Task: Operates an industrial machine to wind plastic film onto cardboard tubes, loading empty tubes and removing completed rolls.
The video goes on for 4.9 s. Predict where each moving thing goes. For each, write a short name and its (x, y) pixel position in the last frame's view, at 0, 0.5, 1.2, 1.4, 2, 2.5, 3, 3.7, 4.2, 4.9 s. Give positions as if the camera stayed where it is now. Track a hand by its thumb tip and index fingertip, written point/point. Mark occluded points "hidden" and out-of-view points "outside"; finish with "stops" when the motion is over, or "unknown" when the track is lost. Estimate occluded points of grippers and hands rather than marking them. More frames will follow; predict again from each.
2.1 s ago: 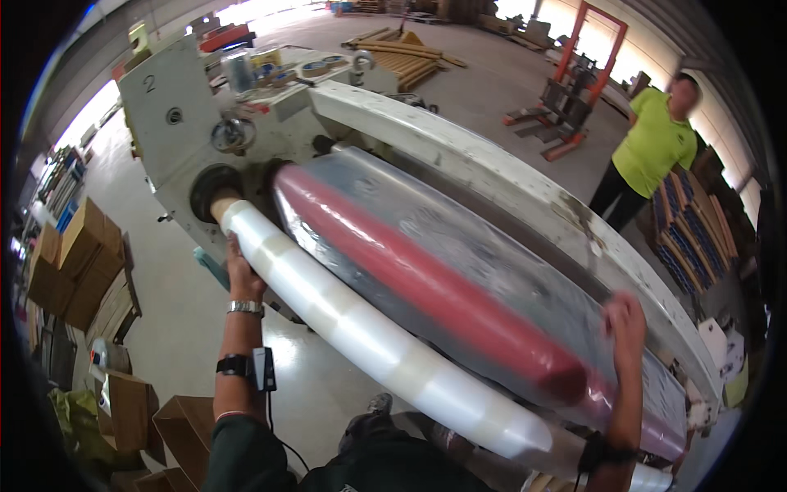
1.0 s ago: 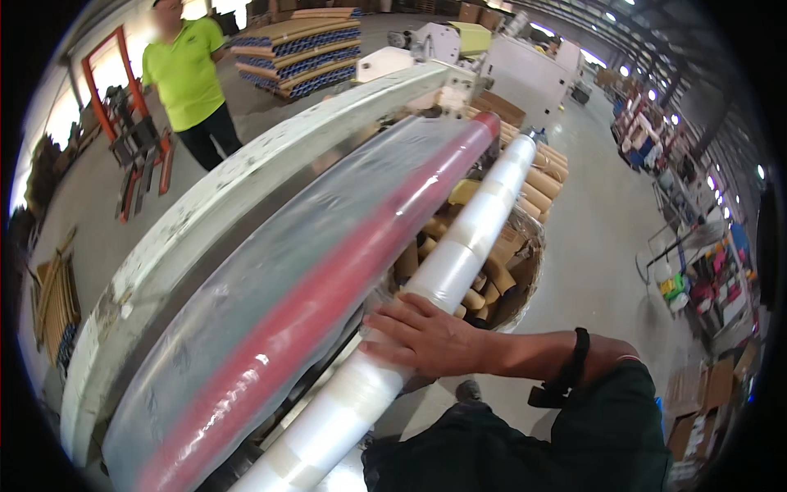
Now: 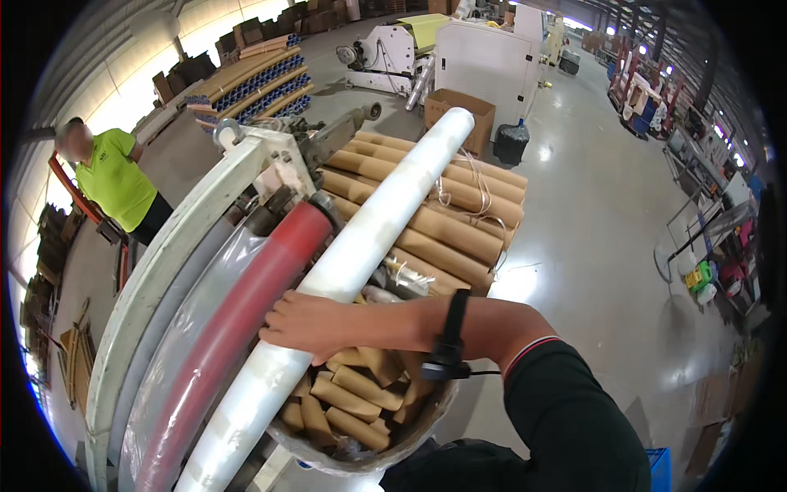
white plastic film roll: (314, 305) (323, 275) (378, 268) (407, 240) (475, 130) (514, 131) (621, 104) (679, 369) (674, 422) hidden
left hand: (222, 459)/(198, 458) (218, 436)/(215, 425) (309, 331)/(289, 341) (388, 220)/(368, 225) (480, 121)/(474, 119) (546, 84)/(532, 77) (640, 100)/(631, 94) (665, 285)/(670, 280) (692, 313)/(696, 312) (681, 449)/(684, 445)
right hand: (319, 361)/(270, 338) (414, 205)/(389, 179) (472, 173)/(455, 171) (469, 147)/(450, 148) (521, 71)/(510, 73) (584, 110)/(572, 111) (625, 159)/(639, 145) (701, 357)/(696, 357) (693, 436)/(689, 434) (654, 474)/(650, 476)

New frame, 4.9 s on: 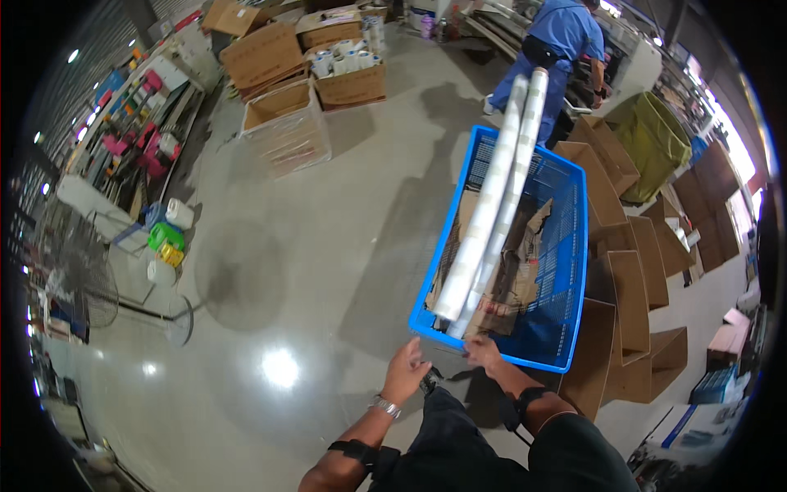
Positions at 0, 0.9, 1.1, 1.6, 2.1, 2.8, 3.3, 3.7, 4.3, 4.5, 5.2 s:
left hand: (426, 367)/(411, 342) outside outside outside unknown
right hand: (466, 345)/(465, 340) (299, 459)/(304, 457) (283, 473)/(287, 470) outside unknown

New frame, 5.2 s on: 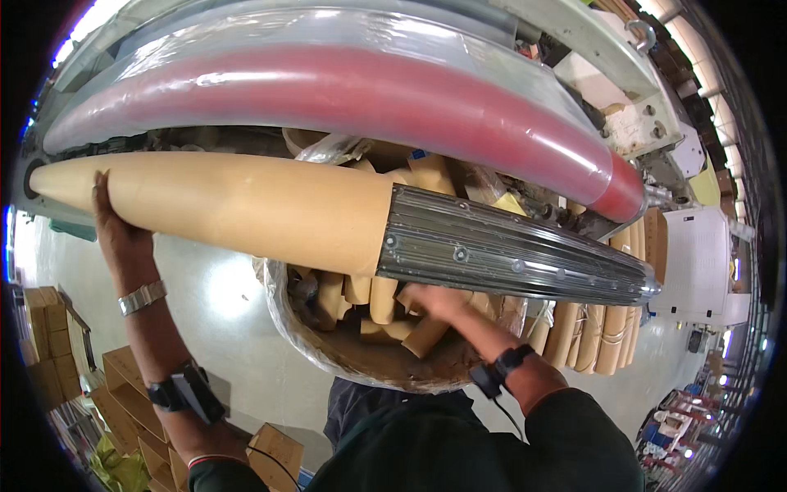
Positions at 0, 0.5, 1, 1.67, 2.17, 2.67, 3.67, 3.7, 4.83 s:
long cardboard tube: (203, 197) (147, 196) (131, 166) (147, 182) (91, 169) stops
short cardboard tube: hidden hidden (663, 321) (616, 299) (448, 318) (80, 207) stops
left hand: (101, 180)/(112, 166) (97, 184)/(110, 170) (145, 160)/(165, 147) (107, 169)/(125, 160) (152, 241)/(163, 216) (68, 252)/(71, 247) (29, 204)/(28, 204) (29, 203)/(28, 202) unknown
right hand: (414, 315)/(412, 296) (444, 311)/(451, 286) (650, 354)/(671, 326) (532, 292)/(539, 228) (442, 257)/(456, 161) (146, 202)/(141, 127) (68, 132)/(75, 106) (67, 133)/(75, 106) (79, 122)/(89, 97)

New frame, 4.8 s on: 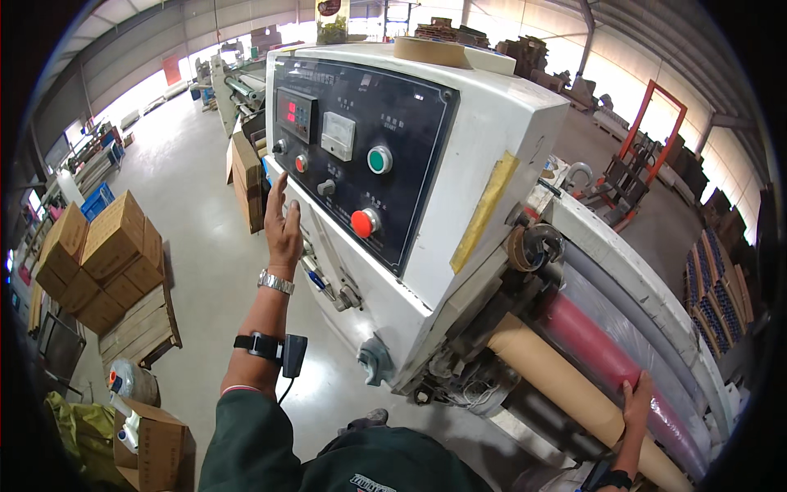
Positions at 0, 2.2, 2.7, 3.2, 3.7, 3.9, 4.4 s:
right hand: (627, 384)/(645, 373) (516, 458)/(533, 446) (477, 480)/(474, 480) outside outside outside outside

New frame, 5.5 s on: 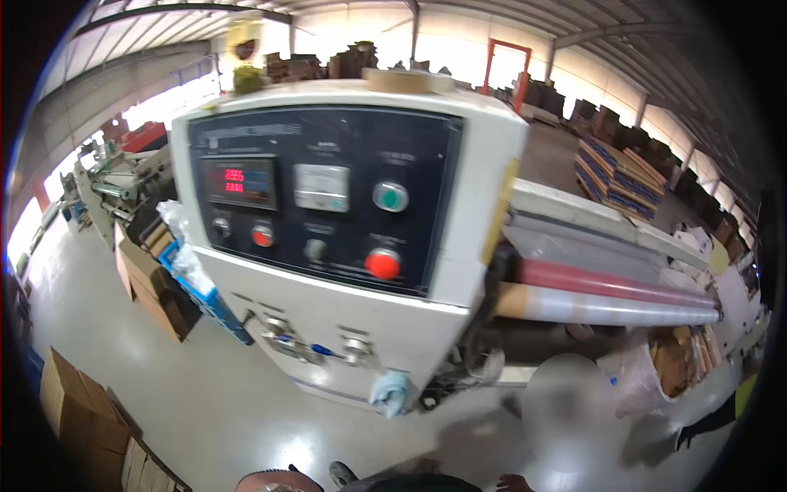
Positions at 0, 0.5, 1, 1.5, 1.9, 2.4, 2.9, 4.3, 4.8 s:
left hand: outside/(186, 421) (81, 416)/(51, 364) (77, 305)/(63, 277) (154, 315)/(153, 301) (195, 310)/(199, 300) (238, 261)/(245, 259) (279, 244)/(286, 245) (311, 253)/(313, 256) (302, 245)/(301, 248)
right hand: (502, 478)/(500, 477) (412, 447)/(413, 452) (374, 432)/(377, 437) (306, 395)/(312, 400) (284, 374)/(292, 379) (292, 319)/(298, 325) (313, 300)/(317, 305) (278, 315)/(281, 320) (273, 318)/(279, 325)

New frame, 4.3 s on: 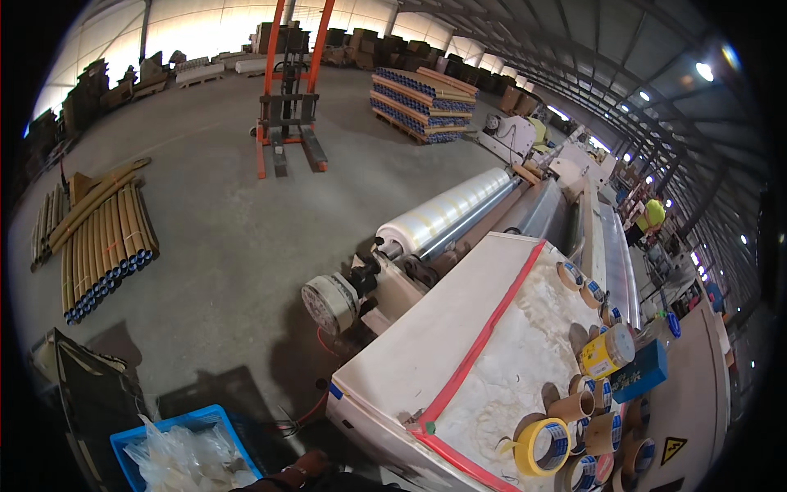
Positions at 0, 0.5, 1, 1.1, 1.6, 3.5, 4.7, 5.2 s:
left hand: (327, 465)/(329, 463) (332, 479)/(329, 480) (319, 480)/(323, 477) (319, 480)/(321, 476) (326, 475)/(321, 473) outside outside (554, 483)/(547, 484)
right hand: outside outside outside outside outside outside outside (605, 484)/(599, 486)

